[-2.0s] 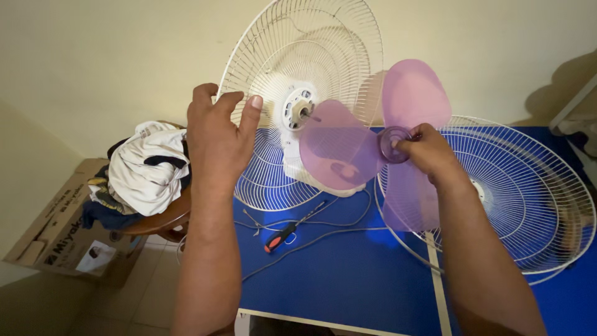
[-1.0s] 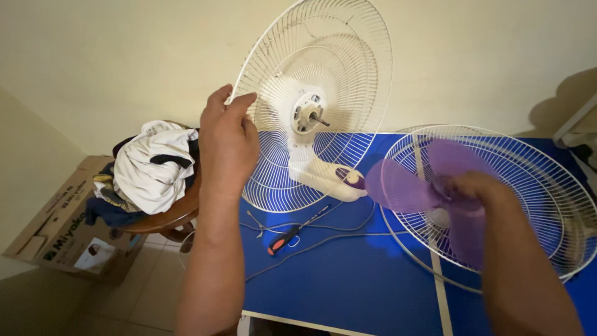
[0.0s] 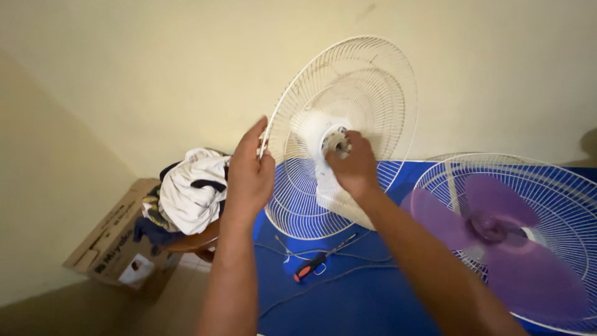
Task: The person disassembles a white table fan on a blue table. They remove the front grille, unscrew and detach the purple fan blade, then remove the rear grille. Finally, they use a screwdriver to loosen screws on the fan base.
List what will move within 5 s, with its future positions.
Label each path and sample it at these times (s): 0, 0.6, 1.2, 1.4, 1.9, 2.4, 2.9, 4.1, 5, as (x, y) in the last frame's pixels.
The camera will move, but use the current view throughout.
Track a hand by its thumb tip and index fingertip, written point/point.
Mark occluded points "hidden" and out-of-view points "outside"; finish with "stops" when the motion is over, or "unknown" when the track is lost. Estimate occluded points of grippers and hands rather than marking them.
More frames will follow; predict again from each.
white wire rear fan grille: (335, 140) (336, 142) (340, 148) stops
white plastic lock nut: (340, 146) (340, 148) (344, 156) stops
left hand: (263, 152)/(260, 115) (260, 162)/(259, 128) (239, 147)/(280, 142) (248, 188)/(287, 153) (278, 176)/(271, 130) (277, 162)/(283, 116) (280, 161)/(278, 117) (288, 144)/(292, 98) (292, 136)/(300, 116)
right hand: (328, 149)/(347, 131) (328, 156)/(343, 142) (332, 163)/(347, 150) (333, 162)/(347, 149) (337, 162)/(350, 149) (338, 162)/(351, 146) (338, 161)/(356, 147) stops

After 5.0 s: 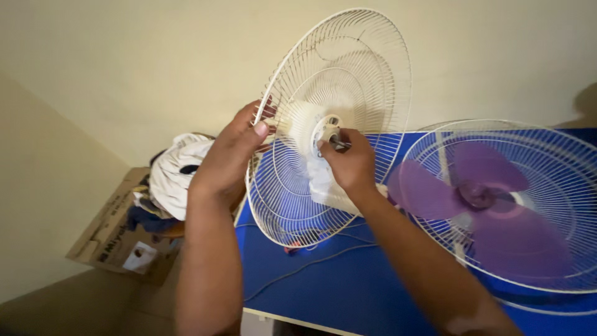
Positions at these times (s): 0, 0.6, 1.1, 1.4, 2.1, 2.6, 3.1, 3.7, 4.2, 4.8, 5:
white wire rear fan grille: (327, 131) (337, 130) (343, 126) (337, 126) stops
white fan motor and base: (320, 172) (302, 186) (309, 184) (309, 180) stops
left hand: (268, 125)/(276, 102) (269, 101)/(303, 112) (270, 101)/(310, 118) (264, 98)/(309, 117) (264, 101)/(310, 125) (265, 101)/(310, 126) (264, 102)/(309, 127) (265, 102)/(310, 127) (264, 103)/(308, 127) (264, 102)/(308, 126) (261, 103)/(306, 121)
right hand: (321, 144)/(339, 133) (317, 143)/(332, 126) (322, 140)/(337, 122) (324, 144)/(341, 118) (326, 144)/(340, 124) (325, 148)/(335, 122) (323, 149)/(334, 121) (326, 150)/(336, 123) (324, 142)/(340, 132) (326, 136)/(344, 125) (323, 138)/(339, 125)

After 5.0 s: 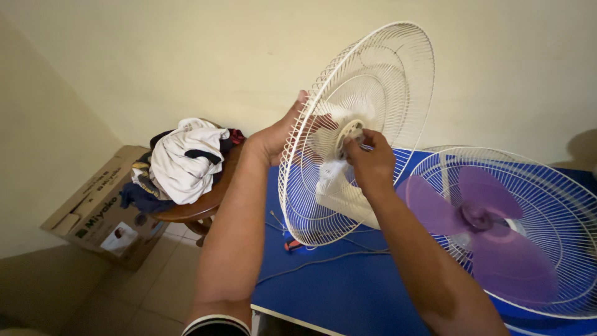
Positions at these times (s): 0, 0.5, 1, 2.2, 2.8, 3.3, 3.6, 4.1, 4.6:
right hand: (346, 139)/(360, 132) (346, 141)/(359, 133) (342, 150)/(358, 128) (348, 142)/(362, 140) (341, 147)/(356, 138) (344, 143)/(355, 141) (340, 153)/(364, 130) stops

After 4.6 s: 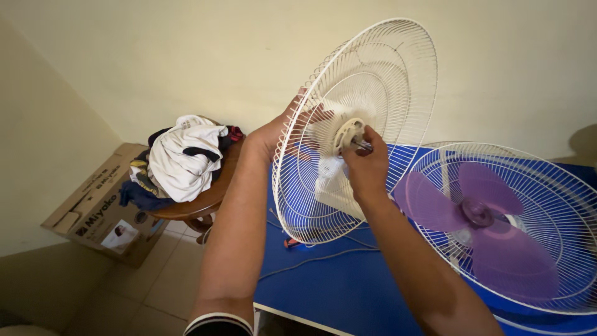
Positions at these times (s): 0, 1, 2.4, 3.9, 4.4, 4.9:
white wire rear fan grille: (350, 134) (350, 135) (359, 132) stops
left hand: (300, 90)/(325, 113) (303, 91)/(327, 113) (307, 107)/(311, 74) (308, 115)/(312, 73) (308, 113)/(312, 74) (312, 117)/(313, 69)
right hand: (343, 146)/(367, 126) (345, 145)/(362, 128) (346, 136)/(360, 133) (345, 146)/(367, 135) (358, 144)/(363, 143) (359, 144)/(360, 151)

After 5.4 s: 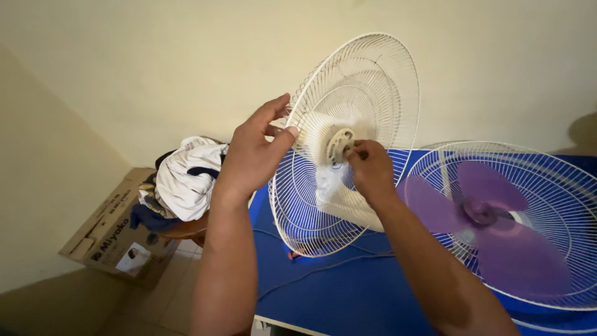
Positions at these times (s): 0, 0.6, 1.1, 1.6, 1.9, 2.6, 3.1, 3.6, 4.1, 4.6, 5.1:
right hand: (350, 153)/(354, 152) (348, 158)/(351, 156) (349, 160)/(351, 158) (347, 156)/(347, 152) (347, 153)/(341, 141) (350, 154)/(345, 139) (350, 156)/(344, 139) (352, 155)/(346, 137) (351, 154)/(341, 144) (352, 155)/(346, 137) (350, 155)/(341, 140)

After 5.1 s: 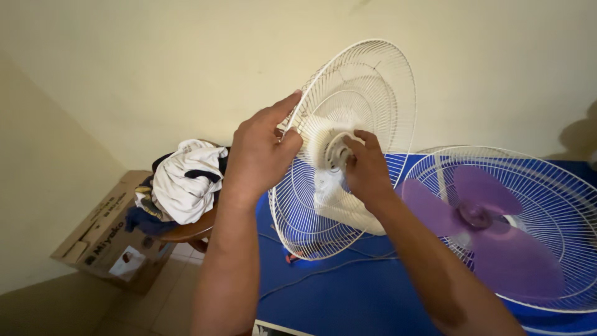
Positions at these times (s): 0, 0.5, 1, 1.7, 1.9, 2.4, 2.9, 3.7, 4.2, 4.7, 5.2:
white wire rear fan grille: (340, 149) (338, 150) (339, 151) (337, 151) (336, 151) (335, 151) (340, 151) (345, 153) (347, 161) (346, 164) (341, 156)
white plastic lock nut: (346, 153) (344, 158) (350, 158) (364, 157) (379, 160) (410, 213) (415, 215) (426, 219) stops
left hand: (293, 132)/(296, 91) (292, 133)/(296, 91) (293, 133)/(297, 92) (292, 133)/(295, 93) (292, 133)/(296, 93) (292, 130)/(295, 91) (292, 131)/(296, 92) (295, 131)/(304, 93) (308, 139)/(313, 102) (310, 138)/(314, 103) (286, 128)/(293, 93)
right hand: (351, 159)/(342, 145) (350, 160)/(345, 150) (351, 163)/(353, 150) (368, 155)/(367, 148) (385, 159)/(388, 154) (412, 210)/(423, 206) (357, 159)/(361, 168) (350, 159)/(351, 173) (349, 158)/(346, 167) (350, 157)/(343, 164) (352, 155)/(354, 168)

